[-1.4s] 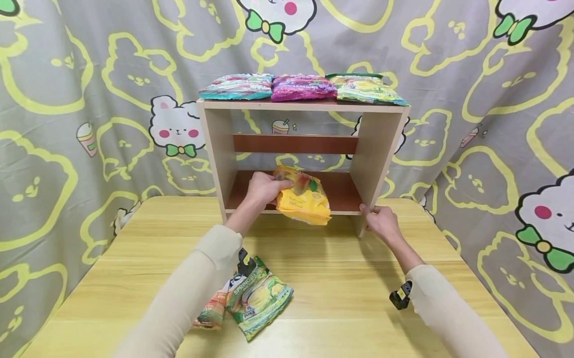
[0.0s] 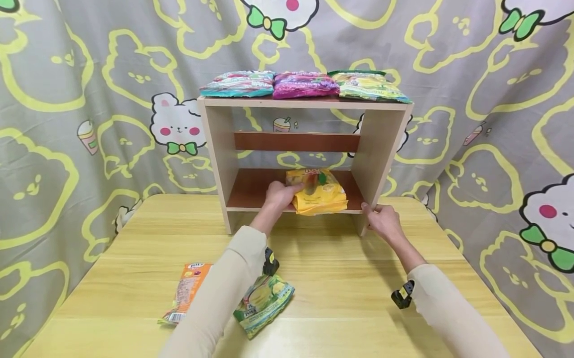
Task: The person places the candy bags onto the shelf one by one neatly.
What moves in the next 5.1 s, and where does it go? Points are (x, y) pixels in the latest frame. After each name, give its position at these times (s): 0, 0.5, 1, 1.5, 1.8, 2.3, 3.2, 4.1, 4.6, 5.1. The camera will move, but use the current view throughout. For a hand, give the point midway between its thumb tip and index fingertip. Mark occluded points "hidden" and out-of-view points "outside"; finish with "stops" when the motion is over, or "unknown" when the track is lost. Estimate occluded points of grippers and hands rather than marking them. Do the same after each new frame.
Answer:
yellow candy bag: (317, 191) (316, 190) (317, 188) (313, 190) (313, 190) (322, 186) (336, 181) stops
left hand: (301, 188) (294, 184) (326, 186) (337, 216) (337, 216) (342, 211) (354, 203) (352, 201) (349, 196) (332, 188)

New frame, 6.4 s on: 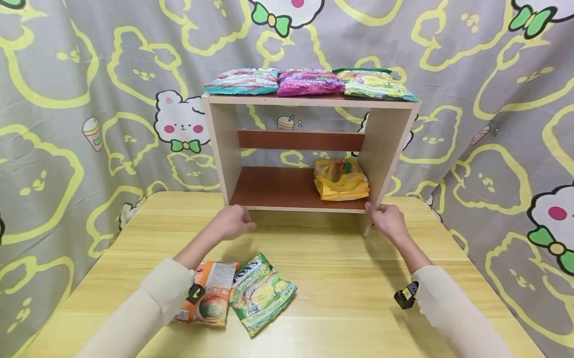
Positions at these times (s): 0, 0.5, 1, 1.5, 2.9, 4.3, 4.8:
orange and magenta Fox's candy bag: (207, 294) (207, 294) (202, 295) (202, 294) (196, 256) (211, 238) (205, 236)
left hand: (249, 231) (230, 257) (223, 271) (223, 271) (205, 232) (207, 242) (209, 244)

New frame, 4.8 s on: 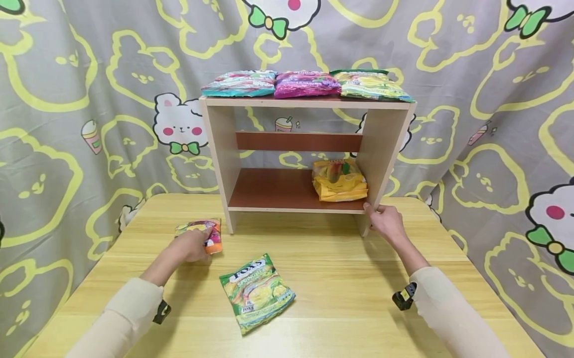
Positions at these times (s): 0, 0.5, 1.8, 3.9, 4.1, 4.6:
orange and magenta Fox's candy bag: (203, 238) (202, 241) (198, 243) (195, 251) (195, 254) (194, 256)
left hand: (208, 245) (211, 245) (183, 230) (188, 244) (186, 248) (185, 251)

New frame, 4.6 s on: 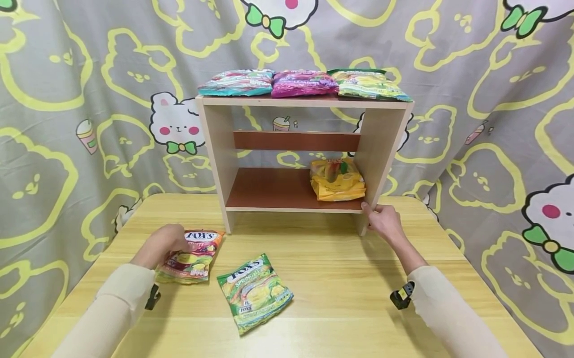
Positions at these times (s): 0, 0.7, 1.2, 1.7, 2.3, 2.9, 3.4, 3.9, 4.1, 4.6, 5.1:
orange and magenta Fox's candy bag: (191, 257) (192, 256) (193, 252) (196, 247) (199, 243) (215, 242) (248, 207) (265, 186) (269, 188) (275, 187) (282, 188)
left hand: (182, 251) (178, 252) (182, 250) (189, 242) (195, 237) (214, 234) (248, 201) (259, 180) (261, 181) (265, 181) (270, 186)

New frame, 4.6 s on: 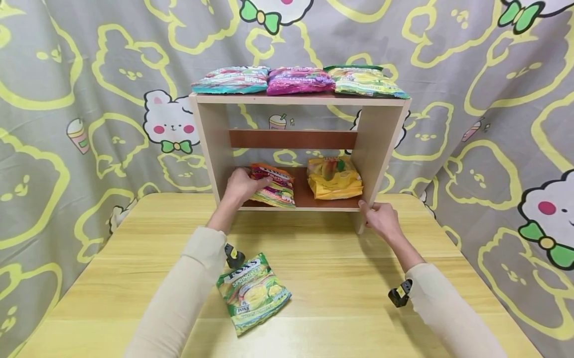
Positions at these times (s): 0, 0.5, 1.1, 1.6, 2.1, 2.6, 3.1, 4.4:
orange and magenta Fox's candy bag: (272, 186) (278, 186) (283, 185) (283, 185) (283, 184) (289, 184) stops
left hand: (262, 180) (267, 185) (272, 188) (288, 191) (296, 203) (301, 201) (302, 198) (294, 190)

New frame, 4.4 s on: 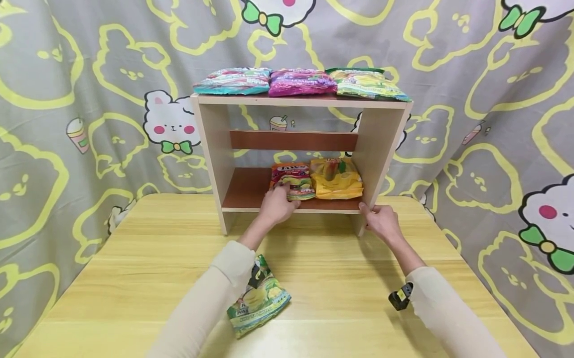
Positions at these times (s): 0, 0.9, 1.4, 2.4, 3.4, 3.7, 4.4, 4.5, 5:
green Fox's candy bag: (257, 296) (257, 296) (257, 296) (254, 298) (263, 269) (265, 266) stops
left hand: (295, 191) (289, 191) (287, 226) (264, 295) (279, 265) (282, 263) (264, 243) (260, 243) (257, 260)

